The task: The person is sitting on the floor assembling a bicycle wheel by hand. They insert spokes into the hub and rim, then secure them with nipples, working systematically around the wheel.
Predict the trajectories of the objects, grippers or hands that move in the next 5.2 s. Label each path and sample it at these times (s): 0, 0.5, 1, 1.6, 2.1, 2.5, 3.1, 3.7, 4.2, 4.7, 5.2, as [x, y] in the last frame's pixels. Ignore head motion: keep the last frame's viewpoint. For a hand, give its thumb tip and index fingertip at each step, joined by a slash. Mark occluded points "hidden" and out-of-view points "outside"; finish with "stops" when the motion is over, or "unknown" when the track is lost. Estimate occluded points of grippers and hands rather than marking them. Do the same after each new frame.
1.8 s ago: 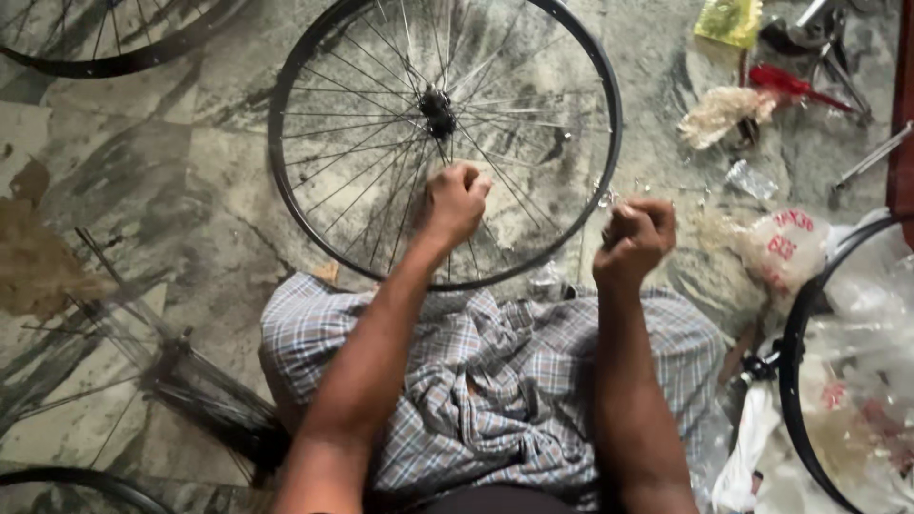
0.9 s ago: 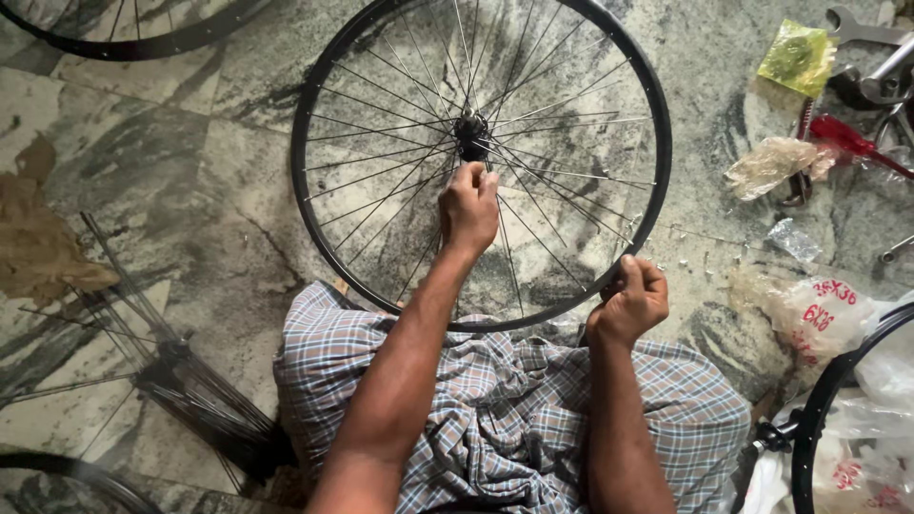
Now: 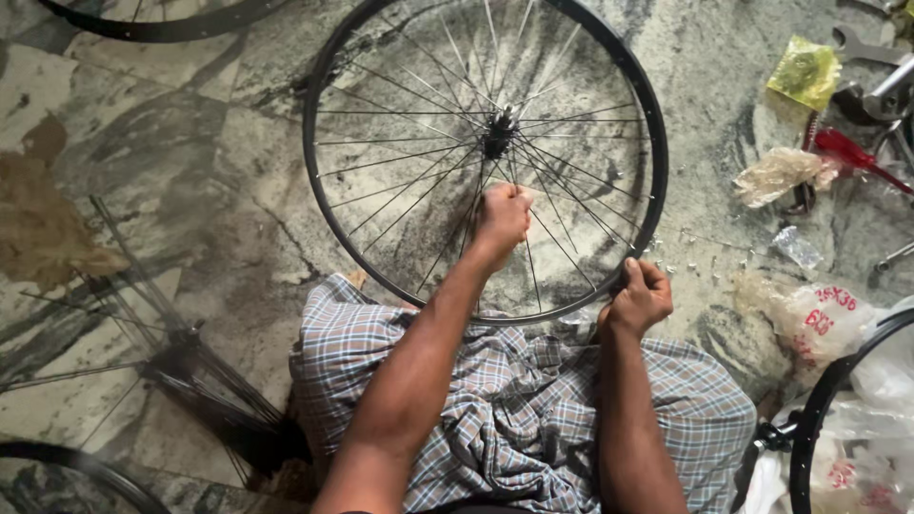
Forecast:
left hand: [530, 195]/[531, 206] [461, 207]/[441, 196] [551, 160]/[547, 173] [542, 156]/[533, 152] [541, 154]/[543, 159] [533, 165]/[540, 174] [525, 269]/[508, 272] [533, 267]/[530, 276] [514, 208]/[512, 208] [508, 201]/[486, 180] [524, 204]/[505, 198]
right hand: [632, 260]/[640, 261] [634, 261]/[642, 265] [631, 261]/[638, 265] [630, 262]/[637, 266] [627, 262]/[635, 265] [625, 262]/[633, 265] [635, 259]/[642, 260] [639, 256]/[644, 250] [632, 259]/[636, 256] [624, 271]/[627, 266] [633, 273]/[625, 281]

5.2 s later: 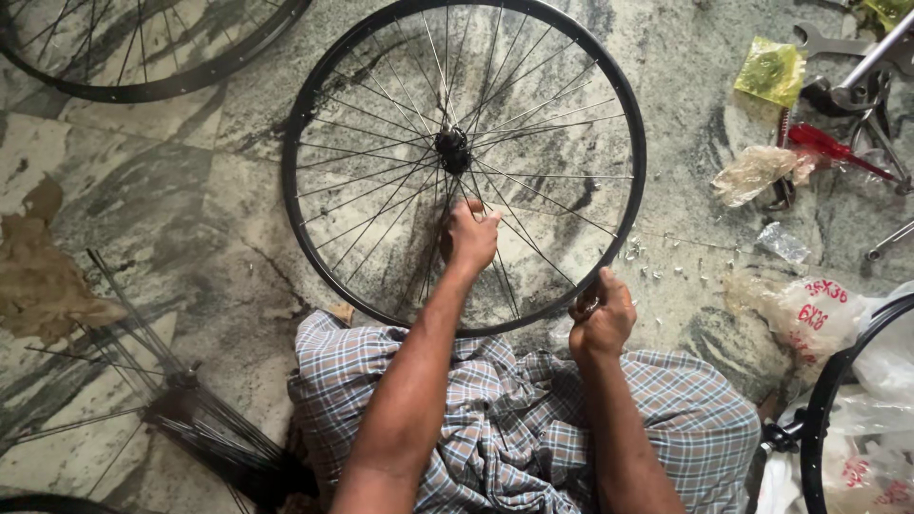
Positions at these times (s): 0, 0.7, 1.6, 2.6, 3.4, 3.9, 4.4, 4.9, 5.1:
black spoked bicycle wheel: [461, 157] [458, 156] [460, 154] [458, 165] [451, 165] [450, 160] [445, 151] stops
left hand: [497, 214]/[479, 209] [481, 218]/[477, 214] [492, 217]/[499, 223] [499, 257]/[507, 241] [500, 269]/[510, 248] [517, 264]/[528, 246] [535, 246]/[537, 224] [523, 208]/[532, 209] [518, 214]/[524, 221]
right hand: [610, 274]/[603, 283] [595, 270]/[595, 279] [598, 266]/[598, 277] [604, 264]/[604, 271] [595, 264]/[595, 272] [586, 267]/[587, 277] [568, 273]/[570, 285] [554, 279]/[558, 291] [560, 277]/[562, 289]

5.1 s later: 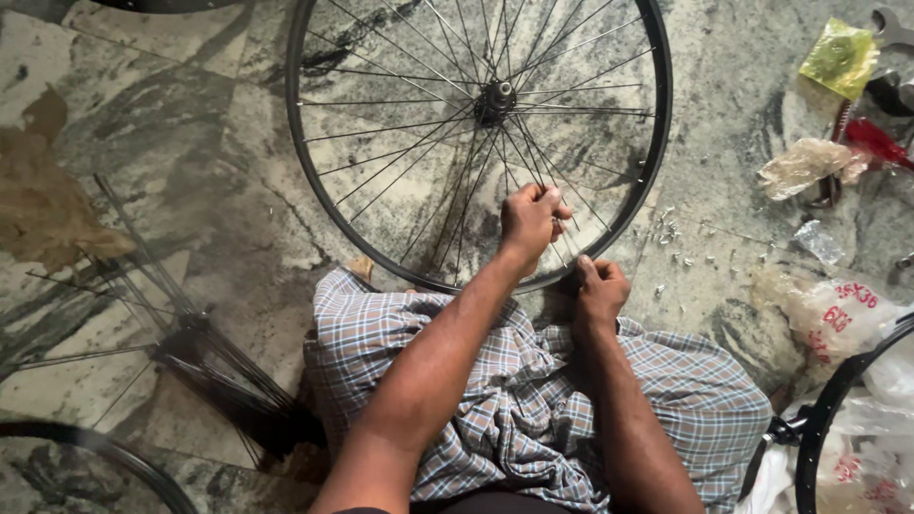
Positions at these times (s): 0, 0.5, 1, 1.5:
left hand: [557, 188]/[561, 196] [559, 196]/[560, 195] [544, 198]/[536, 184] [524, 194]/[498, 166]
right hand: [583, 258]/[584, 270] [581, 259]/[583, 270] [585, 259]/[585, 272] [599, 252]/[601, 257]

